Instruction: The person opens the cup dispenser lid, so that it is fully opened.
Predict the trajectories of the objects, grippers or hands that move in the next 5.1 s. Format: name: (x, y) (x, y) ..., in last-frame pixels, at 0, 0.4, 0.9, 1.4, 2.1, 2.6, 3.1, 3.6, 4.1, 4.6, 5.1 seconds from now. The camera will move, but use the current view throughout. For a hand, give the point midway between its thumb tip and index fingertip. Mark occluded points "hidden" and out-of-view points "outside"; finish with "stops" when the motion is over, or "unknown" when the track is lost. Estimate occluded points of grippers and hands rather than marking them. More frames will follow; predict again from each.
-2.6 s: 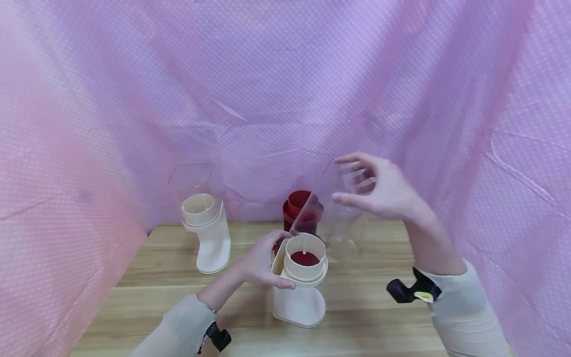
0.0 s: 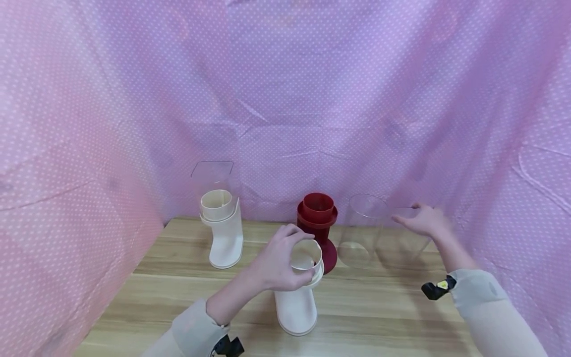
white cup dispenser base: (300, 286) (300, 288) (299, 288) (297, 285) (278, 257) (270, 232) (268, 228) stops
clear plastic dispenser cover: (403, 235) (400, 244) (397, 246) (395, 246) stops
left hand: (313, 257) (313, 258) (313, 258) (307, 256) (285, 226) (277, 204) (273, 199) (271, 198) (259, 175) (191, 176) (205, 188)
right hand: (405, 211) (400, 219) (396, 220) (402, 225) (401, 226) (401, 226) (401, 227) (400, 226) (376, 187) (262, 182) (222, 184)

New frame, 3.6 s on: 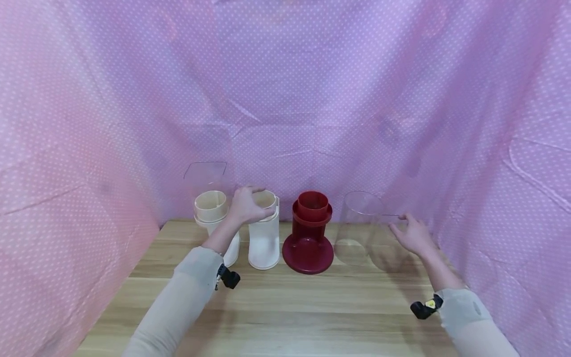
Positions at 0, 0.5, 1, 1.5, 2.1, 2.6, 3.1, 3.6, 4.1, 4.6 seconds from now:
white cup dispenser base: (215, 224) (215, 224) (215, 224) (219, 226) (231, 239) (298, 257) (319, 275) (321, 284) (319, 284) (316, 280)
clear plastic dispenser cover: (209, 188) (209, 188) (209, 188) (210, 188) (224, 190) (297, 208) (323, 228) (326, 238) (325, 237) (322, 235)
left hand: (266, 199) (253, 177) (182, 180) (198, 191) (214, 201) (281, 221) (306, 236) (310, 245) (297, 235) (300, 244)
right hand: (396, 222) (371, 185) (256, 184) (215, 187) (238, 190) (314, 216) (341, 235) (344, 245) (353, 238) (344, 237)

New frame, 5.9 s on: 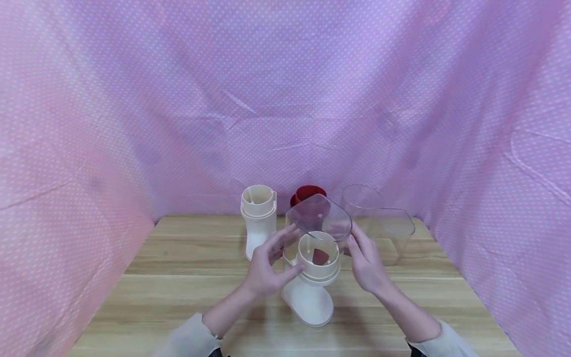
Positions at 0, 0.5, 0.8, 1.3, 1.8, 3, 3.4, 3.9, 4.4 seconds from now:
left hand: (297, 247) (296, 245) (296, 247) (297, 246) (299, 244) (307, 262) stops
right hand: (339, 233) (340, 233) (338, 231) (339, 228) (341, 227) (293, 218) (293, 224) (296, 218) (296, 219)

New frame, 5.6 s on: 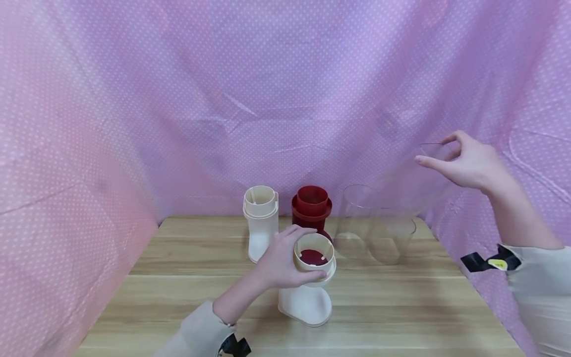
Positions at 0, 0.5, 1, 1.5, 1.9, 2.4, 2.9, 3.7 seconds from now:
white cup dispenser base: (309, 280) (306, 284) (303, 285) (301, 286) (301, 286) (301, 287) (298, 284) (287, 280)
clear plastic dispenser cover: (424, 181) (439, 186) (439, 194) (438, 203) (434, 212) (425, 228) (423, 236) (423, 237)
left hand: (320, 256) (317, 255) (315, 257) (312, 256) (314, 258) (314, 258) (310, 257) (291, 251)
right hand: (434, 148) (448, 152) (448, 163) (446, 173) (442, 185) (430, 201) (425, 210) (430, 214)

